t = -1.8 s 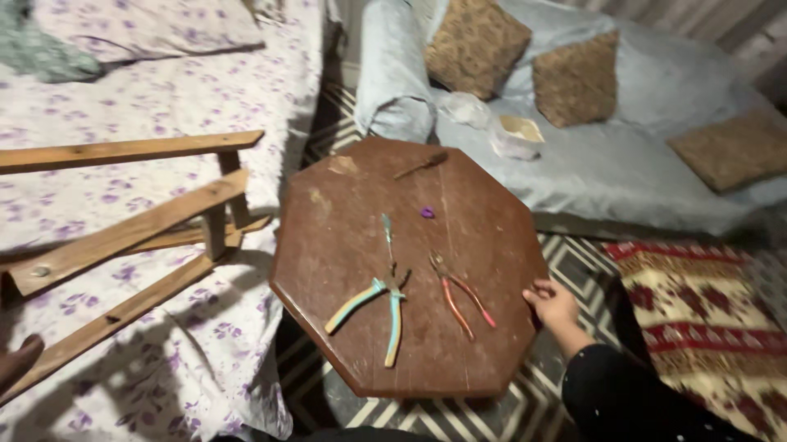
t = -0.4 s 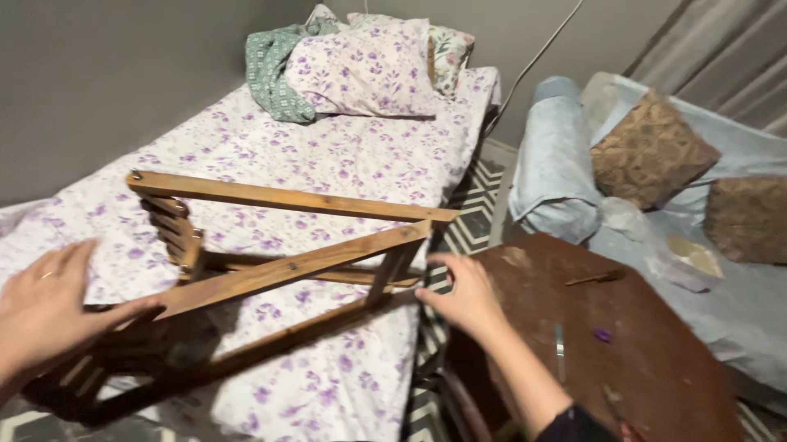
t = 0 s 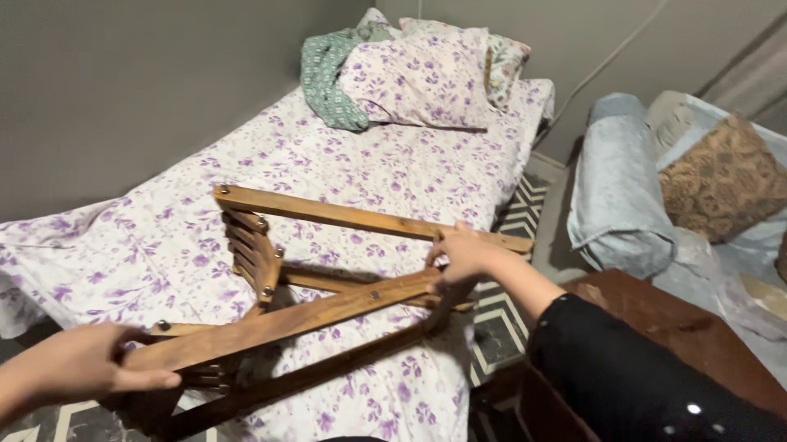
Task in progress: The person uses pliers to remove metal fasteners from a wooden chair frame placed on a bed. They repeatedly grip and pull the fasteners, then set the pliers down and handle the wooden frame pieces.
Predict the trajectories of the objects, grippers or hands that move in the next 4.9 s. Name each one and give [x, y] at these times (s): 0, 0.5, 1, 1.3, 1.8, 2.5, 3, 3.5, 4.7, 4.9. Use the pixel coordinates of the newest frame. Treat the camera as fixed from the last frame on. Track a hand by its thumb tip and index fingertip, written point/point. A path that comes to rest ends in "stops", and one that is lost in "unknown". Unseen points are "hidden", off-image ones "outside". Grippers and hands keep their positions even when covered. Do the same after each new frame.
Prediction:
wooden folding chair frame: [307, 307] [301, 278] [325, 252] [336, 254] [340, 258] [303, 285] [308, 303] [306, 312] [316, 294] [309, 302]
left hand: [164, 382]/[130, 369] [170, 303]/[176, 275] [240, 204]/[252, 176] [234, 218]/[246, 201] [279, 218]/[279, 189] [218, 332]/[172, 328] [292, 366]/[307, 371] [305, 381]/[310, 389] [322, 395]/[321, 382] [324, 398]/[318, 385]
right hand: [433, 296]/[432, 265] [440, 316]/[433, 294] [457, 311]/[454, 295] [433, 344]/[442, 316] [450, 296]/[457, 272] [375, 404]/[388, 389] [387, 420]/[382, 403] [397, 376]/[385, 353] [339, 367]/[328, 380] [342, 369]/[336, 376]

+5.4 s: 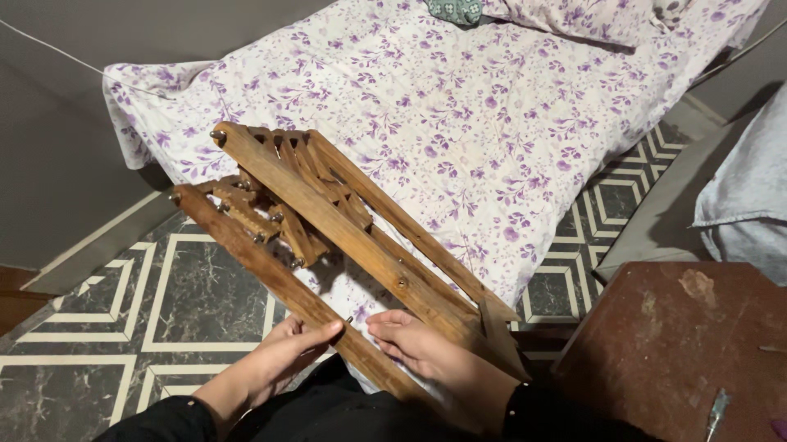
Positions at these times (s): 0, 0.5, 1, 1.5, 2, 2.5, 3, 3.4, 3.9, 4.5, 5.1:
wooden folding chair frame: [338, 252] [346, 255] [361, 221] [354, 213] [354, 196] [351, 183] stops
left hand: [333, 326]/[331, 323] [323, 320]/[324, 326] [325, 309]/[325, 316] [359, 262]/[357, 271] [369, 271]/[369, 263] [372, 271]/[370, 260] [372, 276]/[371, 262] [372, 275]/[368, 259] [372, 274]/[363, 258] [373, 274]/[368, 260] [373, 274]/[361, 264]
right hand: [371, 329]/[368, 325] [423, 340]/[411, 335] [498, 175]/[475, 180] [526, 187]/[509, 177] [446, 253]/[432, 255] [413, 261]/[402, 261] [392, 271]/[376, 269] [392, 274]/[374, 274] [375, 256]/[359, 274] [391, 271]/[373, 268] [371, 258]/[357, 269]

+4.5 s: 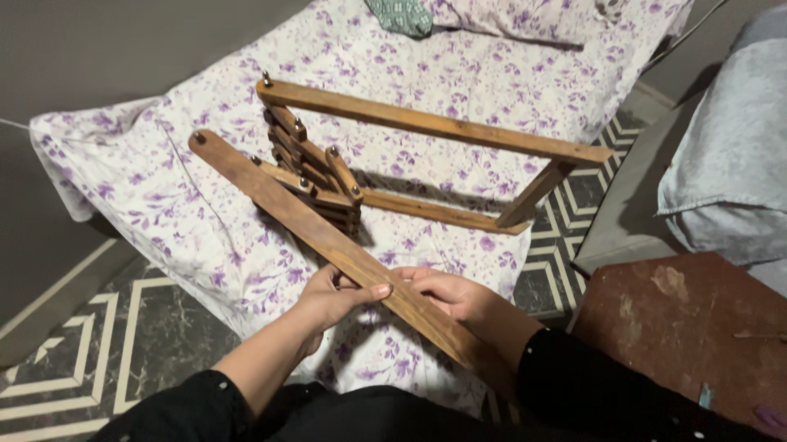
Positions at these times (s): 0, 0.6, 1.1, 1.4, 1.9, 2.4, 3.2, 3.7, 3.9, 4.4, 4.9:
left hand: [384, 290]/[374, 277] [383, 291]/[367, 281] [384, 288]/[372, 279] [385, 290]/[371, 282] [381, 291]/[370, 282] [382, 290]/[369, 282] [390, 287]/[373, 280] [391, 283]/[375, 278] [394, 283]/[378, 278] [395, 282]/[359, 265] [396, 287]/[354, 265]
right hand: [399, 285]/[380, 284] [375, 274]/[361, 287] [396, 248]/[372, 275] [412, 296]/[391, 295] [379, 293]/[363, 300] [367, 283]/[354, 294] [390, 277]/[377, 290] [406, 276]/[384, 276] [398, 276]/[385, 287] [418, 271]/[389, 273] [408, 252]/[386, 270]

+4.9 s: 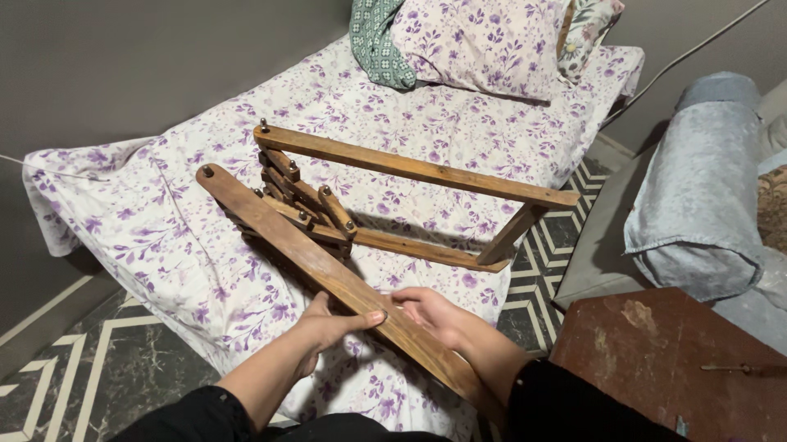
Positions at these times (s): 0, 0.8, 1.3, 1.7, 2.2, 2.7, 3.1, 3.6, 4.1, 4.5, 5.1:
left hand: [380, 318]/[341, 297] [378, 315]/[328, 297] [374, 317]/[332, 300] [379, 317]/[333, 300] [372, 297]/[346, 293] [375, 295]/[360, 245] [364, 304]/[351, 259] [365, 303]/[352, 257] [366, 307]/[353, 256] [368, 317]/[354, 255] [366, 316]/[354, 259]
right hand: [393, 285]/[372, 302] [384, 281]/[369, 304] [379, 297]/[370, 325] [393, 269]/[365, 299] [397, 303]/[382, 320] [376, 286]/[365, 309] [376, 283]/[357, 299] [392, 265]/[365, 283] [395, 274]/[377, 293] [390, 277]/[368, 300] [382, 281]/[362, 315]

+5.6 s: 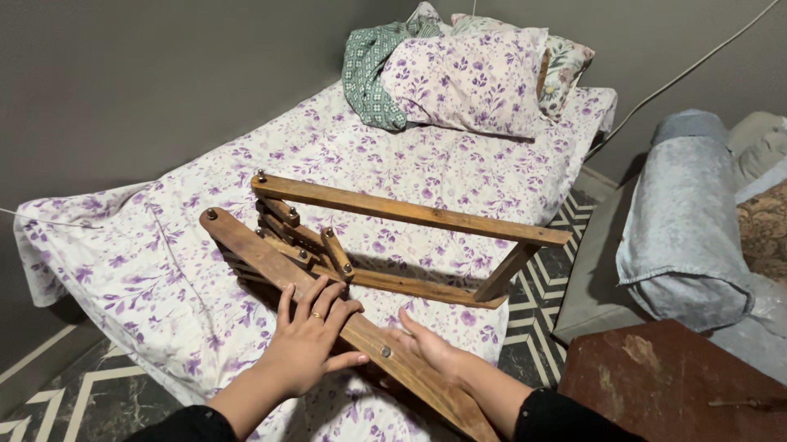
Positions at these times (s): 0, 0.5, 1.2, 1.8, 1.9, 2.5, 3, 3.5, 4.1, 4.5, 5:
wooden folding chair frame: [347, 282] [345, 282] [348, 277] [343, 296] [341, 296] [350, 298] [372, 284] [334, 263] [321, 270] [331, 261] [344, 256]
teal and yellow handled pliers: hidden hidden outside outside outside outside outside [407, 421] [382, 285] [303, 270] [289, 271]
left hand: [368, 359]/[355, 304] [368, 356]/[355, 303] [362, 348]/[350, 289] [341, 354]/[329, 296] [340, 356]/[328, 297] [286, 323]/[297, 274] [277, 234]/[281, 186] [280, 244]/[298, 196] [229, 292]/[252, 235] [247, 264]/[225, 207] [244, 264]/[222, 218]
right hand: [401, 312]/[373, 336] [400, 320]/[386, 347] outside outside outside outside outside [432, 423]/[405, 429] [410, 289]/[382, 293] [332, 258]/[302, 262] [311, 235]/[279, 260]

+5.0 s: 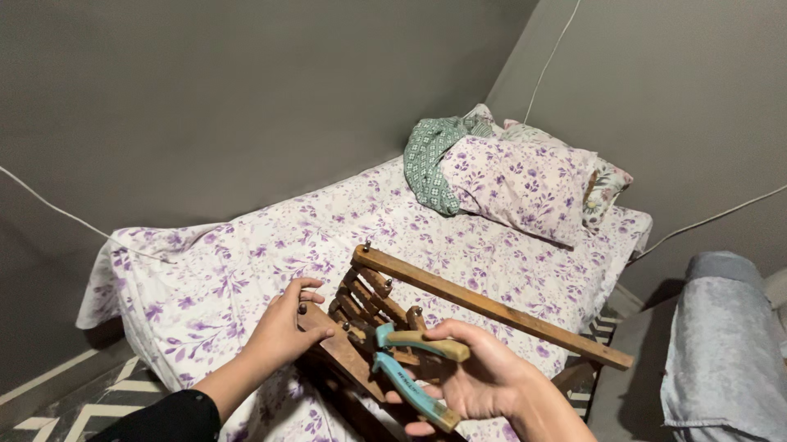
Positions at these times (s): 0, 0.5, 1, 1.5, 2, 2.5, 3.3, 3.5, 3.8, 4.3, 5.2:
wooden folding chair frame: [424, 344] [423, 347] [424, 358] [433, 351] [429, 346] [408, 349] [405, 376] [415, 391] [422, 401] [421, 408] [447, 432]
teal and yellow handled pliers: [400, 359] [394, 325] [396, 303] [387, 287] [365, 277] [285, 216] [296, 259] [331, 274] [371, 301] [379, 319] [363, 345]
left hand: [331, 334]/[318, 286] [332, 332]/[326, 289] [381, 341]/[399, 280] [395, 321]/[386, 290] [380, 298]/[383, 272] [314, 218]/[303, 217] [316, 268]/[310, 266] [347, 288]/[344, 285] [389, 318]/[383, 316] [405, 340]/[396, 335] [385, 370]/[380, 364]
right hand: [432, 331]/[391, 346] [430, 289]/[439, 318] [411, 261]/[408, 292] [416, 240]/[402, 278] [453, 424]/[472, 381] [436, 423]/[462, 415] outside outside outside outside outside

